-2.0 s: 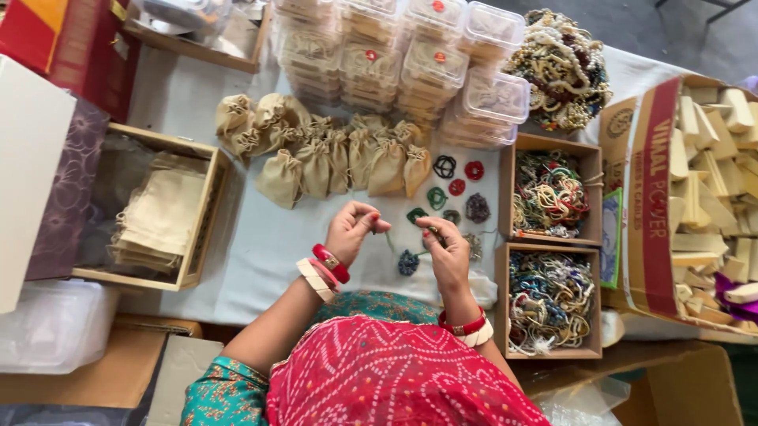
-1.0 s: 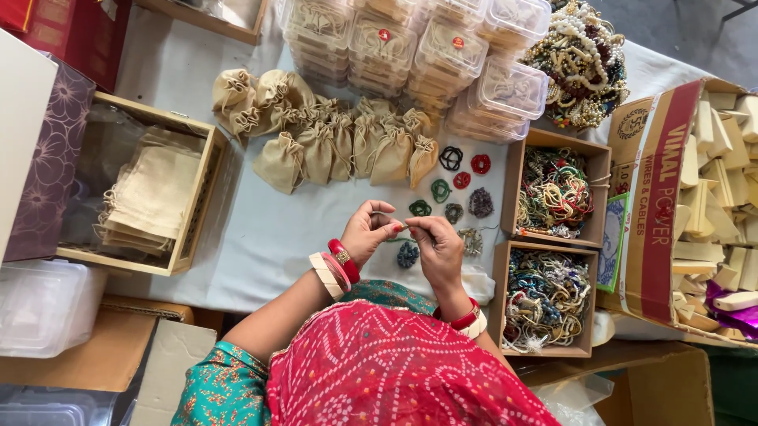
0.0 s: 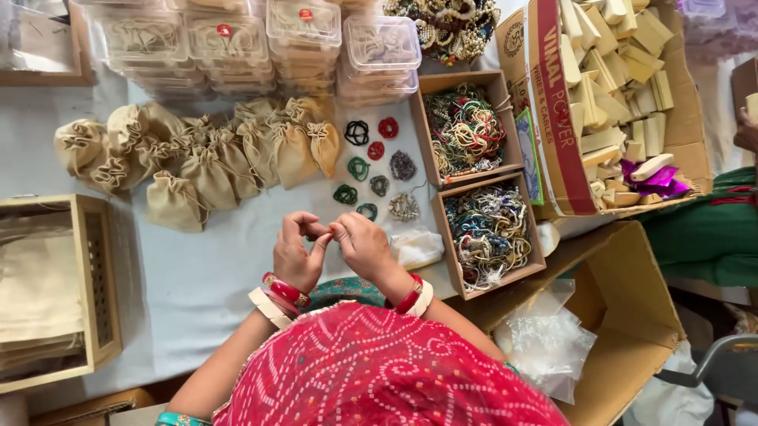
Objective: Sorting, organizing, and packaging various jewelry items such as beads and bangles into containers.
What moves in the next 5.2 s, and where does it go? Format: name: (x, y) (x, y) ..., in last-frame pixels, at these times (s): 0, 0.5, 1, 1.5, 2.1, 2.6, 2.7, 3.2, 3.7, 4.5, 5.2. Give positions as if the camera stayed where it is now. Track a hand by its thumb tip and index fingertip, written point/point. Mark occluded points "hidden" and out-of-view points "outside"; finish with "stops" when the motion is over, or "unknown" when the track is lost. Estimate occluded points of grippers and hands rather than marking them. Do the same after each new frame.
green bead strand: (328, 233) (314, 240) (310, 251) (313, 240) (306, 257) (282, 250) (300, 256) (291, 248) (301, 247) (306, 208) (320, 207)
left hand: (328, 234)/(311, 219) (323, 227)/(303, 215) (332, 235)/(313, 220) (325, 226)/(331, 231) (333, 235)/(332, 236) (313, 232)/(308, 215) (333, 248)/(331, 236) (322, 236)/(318, 227) (327, 242)/(325, 238) (310, 213)/(301, 204) (298, 210)/(298, 204)
right hand: (334, 225)/(338, 228) (336, 233)/(335, 227) (338, 229)/(341, 233) (354, 214)/(350, 231) (337, 228)/(339, 230) (318, 249)/(326, 241) (330, 231)/(337, 225) (326, 239)/(331, 232) (331, 234)/(324, 230) (325, 203)/(322, 186) (466, 137)/(463, 129)

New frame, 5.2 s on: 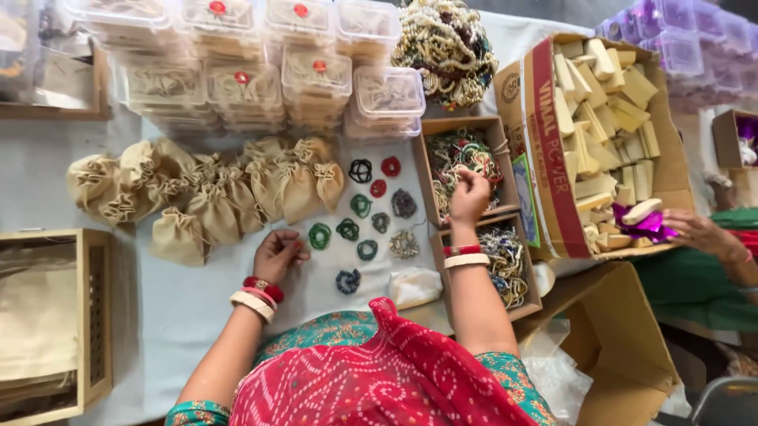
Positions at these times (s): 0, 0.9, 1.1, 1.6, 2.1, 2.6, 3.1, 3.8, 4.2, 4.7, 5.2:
cream bead strand: (459, 179) (499, 158) (528, 174) (345, 272) (314, 256) (258, 252) (251, 263) (263, 266) hidden hidden hidden
pale green bead strand: hidden hidden hidden hidden hidden (401, 237) (397, 239) (498, 199) (560, 236) (511, 253) (421, 231)
white bead strand: hidden hidden hidden hidden hidden hidden hidden (448, 200) (483, 266) (448, 262) (410, 272)
red bead strand: hidden hidden hidden (460, 208) (460, 208) (460, 208) (460, 208) (463, 206) (472, 258) (459, 272) (408, 269)
left hand: (295, 242)/(295, 235) (296, 244)/(300, 239) (297, 245)/(301, 240) (366, 267)/(369, 243) (314, 246)/(332, 244) (261, 242)/(270, 237) (243, 260)/(234, 250) (265, 266)/(253, 260) (302, 253)/(289, 255) (452, 277)/(462, 262) (405, 253)/(428, 259)
right hand: (463, 178)/(461, 170) (533, 139)/(537, 139) (584, 159)/(590, 158) (342, 297)/(337, 295) (384, 268)/(382, 251) (412, 243)/(400, 227) (418, 225)/(415, 220) (545, 181)/(545, 183) (671, 226)/(675, 221) (608, 248)/(604, 241) (495, 225)/(519, 196)

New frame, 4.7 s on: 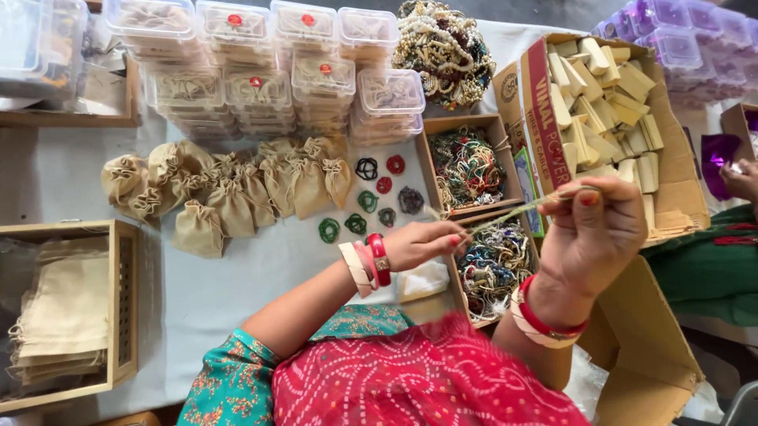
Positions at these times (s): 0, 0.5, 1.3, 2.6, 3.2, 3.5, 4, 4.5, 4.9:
cream bead strand: hidden hidden hidden (307, 205) hidden hidden hidden (211, 283) (211, 283)
pale green bead strand: (509, 215) (427, 206) hidden (334, 247) (248, 252) (265, 253) (288, 254) (316, 248) (317, 231)
white bead strand: (450, 227) (418, 245) (438, 220) (420, 248) (301, 251) hidden hidden hidden (246, 281)
red bead strand: (462, 238) (415, 244) hidden (437, 248) (304, 269) (264, 281) (245, 292) stops
left hand: (457, 247)/(467, 236) (413, 227)/(434, 233) (382, 209)/(399, 217) (288, 218)/(314, 226) (224, 226)/(251, 229) (240, 242)/(236, 241) (264, 232)/(275, 252) (296, 234)/(304, 223) (308, 239)/(316, 213)
right hand: (593, 193)/(590, 190) (493, 189)/(514, 160) (489, 217)/(492, 210) (470, 244)/(469, 236) (314, 257)/(310, 253) (285, 271)/(275, 264) (307, 254)/(304, 254) (325, 272)/(325, 268) (325, 268)/(328, 265)

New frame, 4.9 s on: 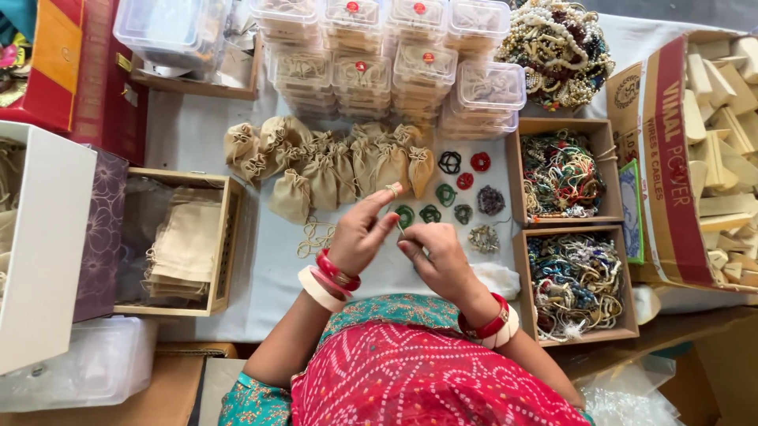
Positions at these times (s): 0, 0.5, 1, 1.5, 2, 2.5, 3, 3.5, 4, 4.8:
pale green bead strand: (397, 207) (409, 214) (405, 216) (399, 227) (395, 236) (389, 251) (389, 238) stops
white bead strand: (327, 245) (327, 245) (327, 245) (327, 245) (327, 245) (327, 245) (327, 245) (346, 244) (364, 244) (388, 220)
red bead strand: (328, 252) (328, 252) (328, 252) (328, 252) (328, 252) (328, 252) (328, 252) (344, 240) (350, 247) (360, 257)
left hand: (388, 213)/(397, 191) (411, 233)/(412, 207) (403, 226)/(413, 207) (406, 235)/(403, 230) (399, 231)/(393, 238) (394, 247)/(389, 251) (377, 240)/(369, 231) (343, 248)/(338, 237) (373, 231)/(370, 229) (351, 201)/(370, 191)
right hand: (399, 243)/(402, 242) (406, 240)/(408, 234) (413, 232)/(415, 223) (413, 231)/(415, 211) (400, 239)/(400, 234) (394, 251)/(391, 251) (398, 241)/(401, 240) (418, 228)/(418, 221) (372, 253)/(371, 231) (408, 218)/(406, 218)

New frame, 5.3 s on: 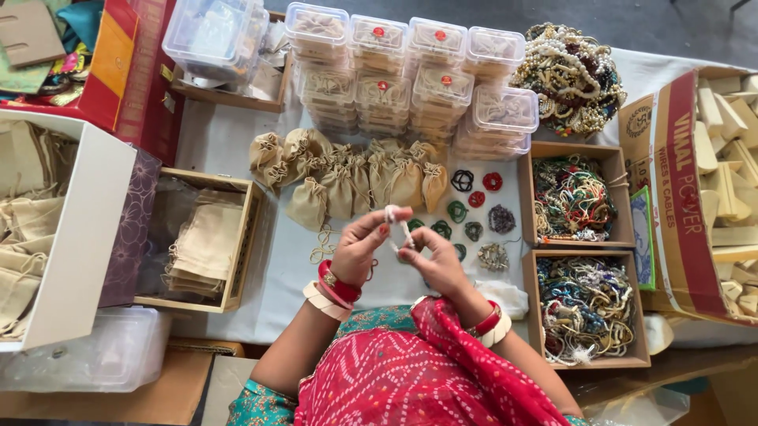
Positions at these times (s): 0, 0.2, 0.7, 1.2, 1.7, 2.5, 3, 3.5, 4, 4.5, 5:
white bead strand: (397, 227) (403, 233) (399, 222) (392, 243) (377, 235) stops
red bead strand: (371, 267) hidden hidden hidden hidden (358, 272) (379, 258) (383, 255) (388, 245) (385, 238) (384, 237)
left hand: (387, 230)/(404, 223) (397, 241)/(398, 220) (403, 242)/(405, 222) (396, 255)/(393, 246) (382, 238)/(378, 238) (356, 236)/(355, 231) (370, 263)/(379, 252) (370, 237)/(379, 242) (376, 239)/(387, 234) (380, 236)/(388, 224) (372, 236)/(380, 222)
right hand: (403, 249)/(407, 247) (406, 250)/(414, 240) (408, 248)/(410, 238) (398, 251)/(389, 231) (384, 236)/(383, 230) (369, 268)/(369, 261) (392, 252)/(392, 249) (404, 238)/(400, 243) (392, 251)/(393, 248) (386, 263)/(388, 257) (390, 260)/(394, 253)

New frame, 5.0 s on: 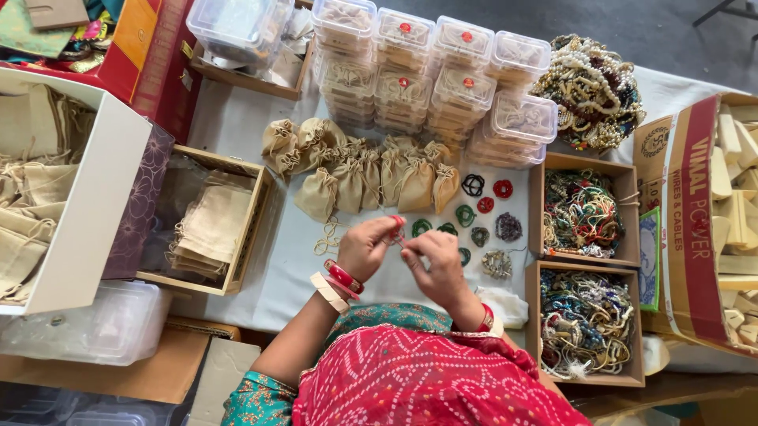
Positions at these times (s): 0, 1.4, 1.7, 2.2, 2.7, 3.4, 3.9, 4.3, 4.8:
cream bead strand: (329, 238) (329, 238) (329, 238) (329, 238) (329, 238) (335, 217) (408, 226) (432, 229) (487, 215)
red bead strand: (398, 232) (409, 243) (406, 246) (390, 260) (376, 258) stops
left hand: (386, 231)/(395, 217) (412, 253)/(406, 251) (408, 254)/(405, 251) (391, 258)/(376, 247) (371, 252)/(364, 241) (366, 239)/(360, 237) (390, 224)/(395, 230) (391, 222)/(398, 216) (391, 228)/(394, 221)
right hand: (402, 256)/(407, 249) (415, 242)/(417, 229) (411, 244)/(406, 243) (394, 261)/(396, 263) (383, 262)/(389, 259) (434, 230)/(430, 224) (419, 227)/(413, 231) (428, 249)/(434, 227) (523, 215)/(531, 206)

